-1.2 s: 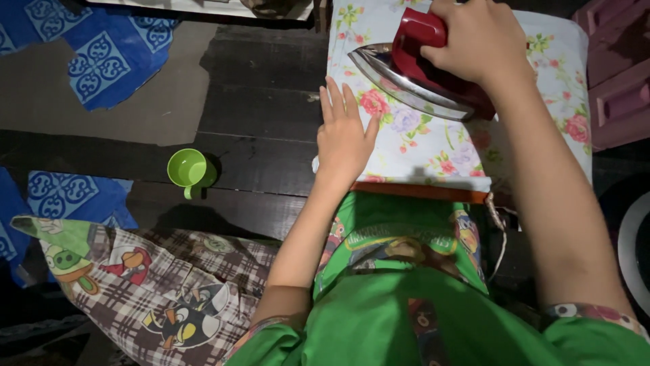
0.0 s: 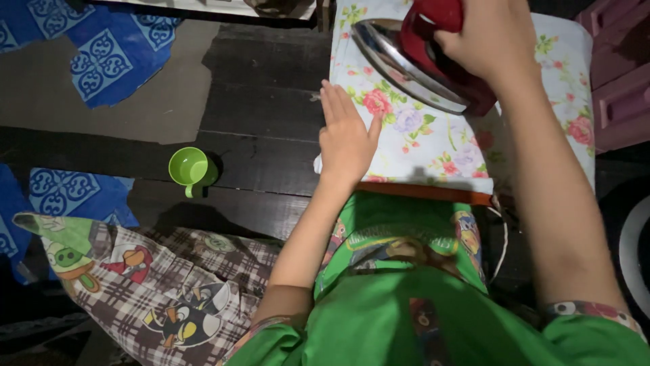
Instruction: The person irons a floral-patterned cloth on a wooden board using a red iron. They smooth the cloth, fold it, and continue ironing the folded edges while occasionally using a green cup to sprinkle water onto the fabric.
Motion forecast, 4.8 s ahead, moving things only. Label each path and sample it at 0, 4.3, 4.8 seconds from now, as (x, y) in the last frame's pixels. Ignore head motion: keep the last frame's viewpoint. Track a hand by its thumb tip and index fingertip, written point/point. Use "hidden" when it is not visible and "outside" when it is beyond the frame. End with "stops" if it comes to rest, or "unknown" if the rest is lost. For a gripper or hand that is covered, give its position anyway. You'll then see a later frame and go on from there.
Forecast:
left hand: (381, 113)/(337, 87) (392, 120)/(363, 88) (390, 120)/(362, 87)

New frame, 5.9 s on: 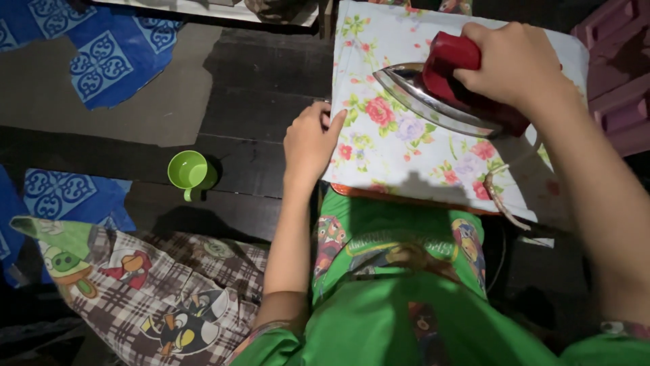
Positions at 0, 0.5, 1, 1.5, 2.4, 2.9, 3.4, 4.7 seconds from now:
red clothes iron: (453, 89) (447, 107) (423, 99) (416, 92) (410, 89) (404, 73) stops
left hand: (343, 113)/(333, 115) (334, 111)/(322, 130) (325, 111)/(323, 125) (317, 107)/(311, 123) (307, 106)/(302, 125) (307, 105)/(297, 126) (309, 108)/(299, 128) (306, 106)/(305, 118)
right hand: (461, 72)/(472, 49) (452, 94)/(458, 83) (428, 82)/(430, 68) (420, 73)/(424, 60) (412, 71)/(416, 53) (412, 53)/(412, 23) (416, 54)/(413, 19) (408, 56)/(408, 9)

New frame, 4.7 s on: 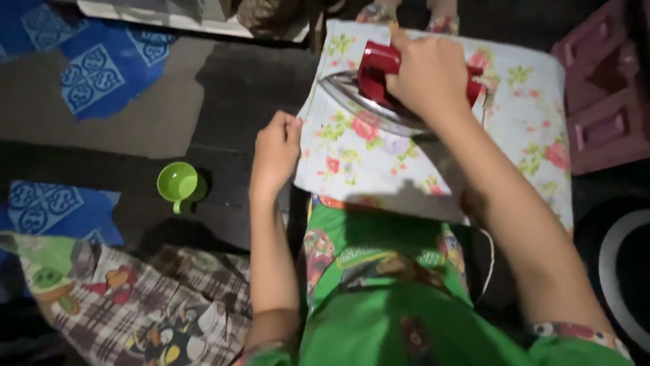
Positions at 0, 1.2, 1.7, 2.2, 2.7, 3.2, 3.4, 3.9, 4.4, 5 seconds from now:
red clothes iron: (394, 89) (405, 87) (404, 113) (400, 96) (430, 106) (525, 139) (552, 155) outside (602, 300) (574, 291)
white floral cloth: (437, 126) (446, 137) (446, 140) (446, 139) (455, 134) (473, 126) (487, 124) (577, 126) stops
left hand: (296, 120)/(295, 131) (296, 161)/(288, 165) (293, 161)/(288, 167) (291, 161)/(285, 169) (289, 160)/(282, 168) (288, 159)/(283, 167) (290, 159)/(282, 169) (314, 138)/(307, 127) (441, 218)/(457, 160) (417, 226)/(446, 171)
right hand: (396, 72)/(394, 28) (407, 65)/(410, 43) (402, 97)/(411, 84) (401, 77)/(402, 58) (428, 88)/(434, 69) (524, 125)/(533, 109) (559, 141)/(571, 125) outside (601, 283)/(623, 295) (578, 280)/(596, 292)

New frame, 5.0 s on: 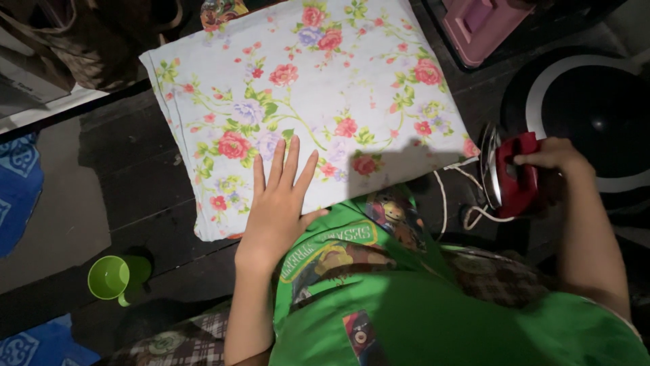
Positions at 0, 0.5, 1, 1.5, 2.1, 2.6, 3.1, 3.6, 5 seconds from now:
white floral cloth: (305, 110) (305, 110) (305, 110) (305, 110) (288, 119) (298, 108) (300, 107) (292, 85) (289, 94)
left hand: (328, 211)/(317, 152) (329, 210)/(316, 154) (320, 209)/(315, 162) (282, 203)/(311, 163) (254, 219)/(285, 156) (203, 231)/(228, 159) (155, 231)/(176, 181) (89, 209)/(111, 171) outside/(12, 235)
right hand: (516, 160)/(537, 162) (511, 161)/(530, 164) (509, 160)/(529, 160) (496, 117)/(515, 94) (462, 163)/(473, 83) (483, 148)/(478, 119) (499, 124)/(496, 111) (592, 21)/(584, 17) unknown

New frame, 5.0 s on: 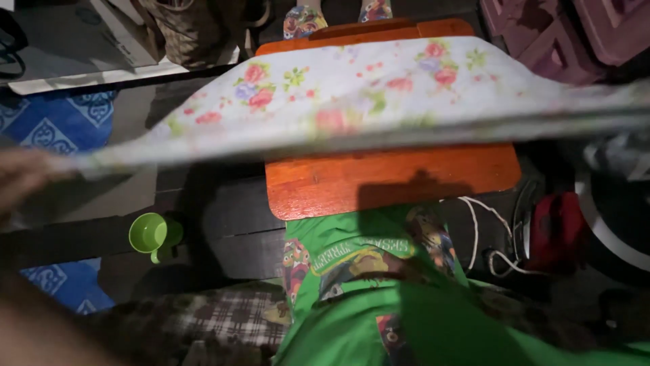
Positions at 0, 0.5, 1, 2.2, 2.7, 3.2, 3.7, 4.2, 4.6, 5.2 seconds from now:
white floral cloth: (361, 102) (364, 133) (366, 120) (388, 115) (383, 114) (367, 113) (364, 114) (362, 107) (366, 107) (368, 108)
left hand: (73, 174)/(83, 170) (107, 147)/(113, 154) (138, 127)/(145, 133) (164, 132)/(168, 142) (225, 108)/(229, 105) (247, 107)/(249, 106) (228, 101)/(230, 113) (214, 64)/(214, 78) (232, 79)/(231, 97) (208, 125)/(220, 156)

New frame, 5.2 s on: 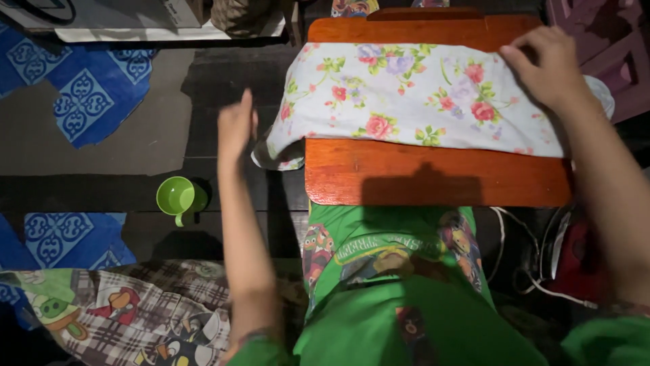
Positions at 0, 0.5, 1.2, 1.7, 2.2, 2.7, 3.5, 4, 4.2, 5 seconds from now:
white floral cloth: (421, 97) (417, 96) (384, 90) (389, 92) (432, 98) (439, 98) (447, 97) (468, 97) (466, 100) (420, 100)
left hand: (249, 92)/(256, 126) (268, 132)/(284, 136) (182, 116)/(186, 107) (176, 116)/(185, 131) (211, 72)/(212, 91) (381, 86)/(374, 49) (379, 86)/(374, 49) stops
right hand: (503, 47)/(511, 47) (511, 52)/(521, 50) (516, 50)/(524, 50) (518, 49)/(526, 48) (569, 58)/(570, 59) (565, 44)/(569, 44) (585, 161)/(587, 160) (616, 161)/(621, 151) outside (551, 175)/(546, 181)

